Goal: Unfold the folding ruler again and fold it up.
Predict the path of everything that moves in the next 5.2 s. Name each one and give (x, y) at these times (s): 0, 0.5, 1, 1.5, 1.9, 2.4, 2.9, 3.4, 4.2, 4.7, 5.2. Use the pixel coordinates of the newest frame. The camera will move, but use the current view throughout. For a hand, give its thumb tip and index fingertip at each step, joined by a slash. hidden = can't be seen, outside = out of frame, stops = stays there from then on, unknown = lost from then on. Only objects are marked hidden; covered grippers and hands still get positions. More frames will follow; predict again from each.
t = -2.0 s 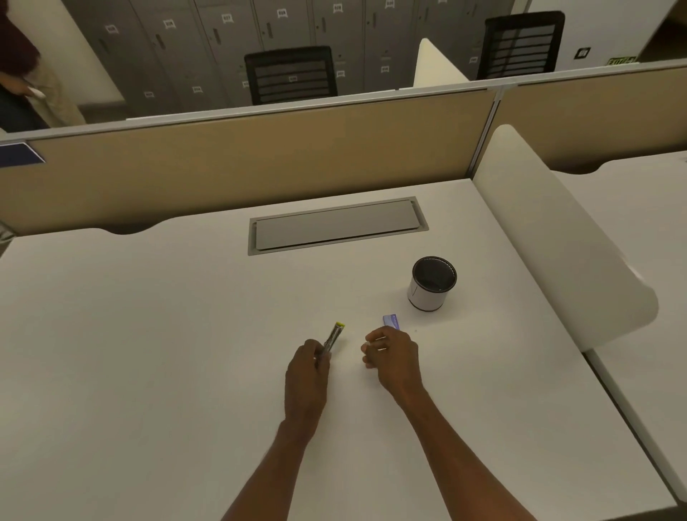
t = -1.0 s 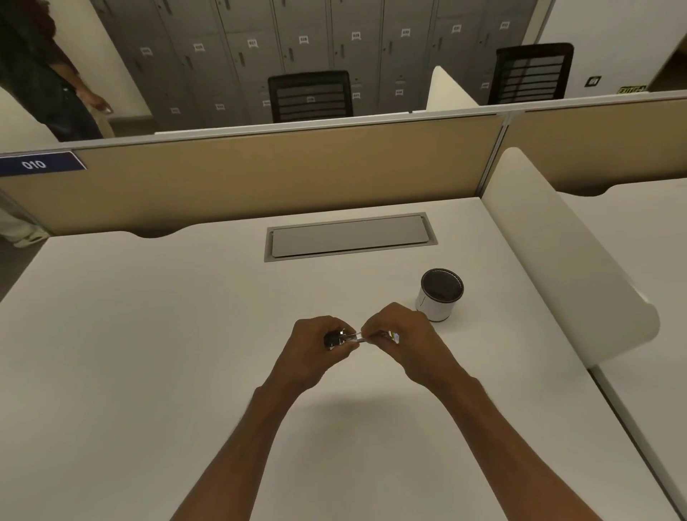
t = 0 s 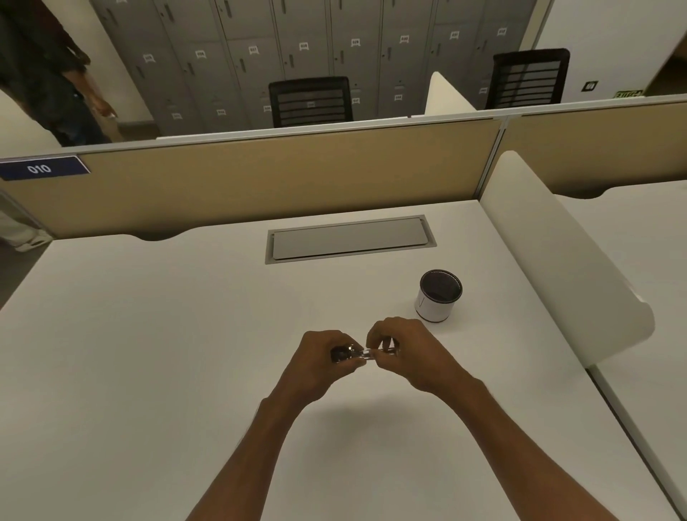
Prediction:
right hand: (374, 354)/(371, 351) (375, 341)/(367, 337) (367, 355)/(366, 348) (365, 355)/(365, 350) (374, 359)/(372, 353) (374, 359)/(373, 355) (368, 356)/(365, 352) (374, 339)/(384, 326) (385, 336)/(379, 329) (383, 329)/(377, 325) (359, 351)/(371, 322)

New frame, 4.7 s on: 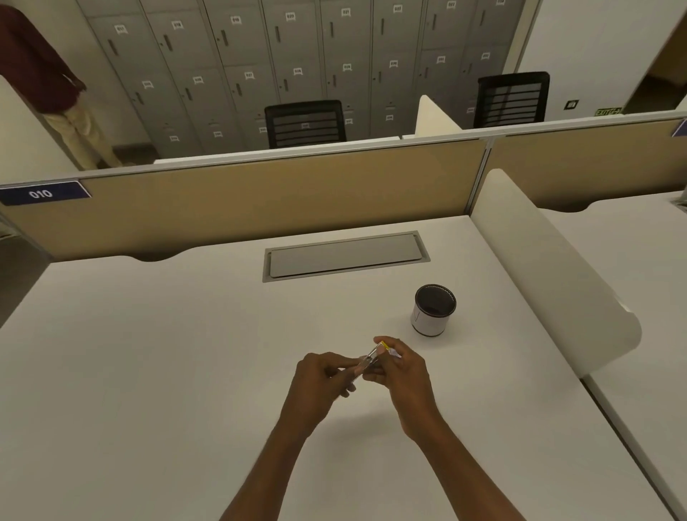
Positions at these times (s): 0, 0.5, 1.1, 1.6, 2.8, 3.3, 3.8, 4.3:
folding metal tool with yellow tips: (362, 366) (355, 376) (352, 393) (354, 398) (354, 397) (365, 388) (369, 374) (366, 366)
left hand: (360, 365)/(367, 361) (361, 371)/(359, 372) (363, 379)/(361, 381) (361, 380)/(364, 383) (361, 364)/(370, 376) (361, 387)/(367, 379) (360, 369)/(355, 367) (359, 352)/(363, 378)
right hand: (379, 344)/(373, 340) (356, 366)/(367, 337) (358, 369)/(367, 345) (362, 371)/(369, 349) (377, 357)/(368, 342) (378, 352)/(380, 342) (374, 354)/(377, 348) (354, 364)/(363, 348)

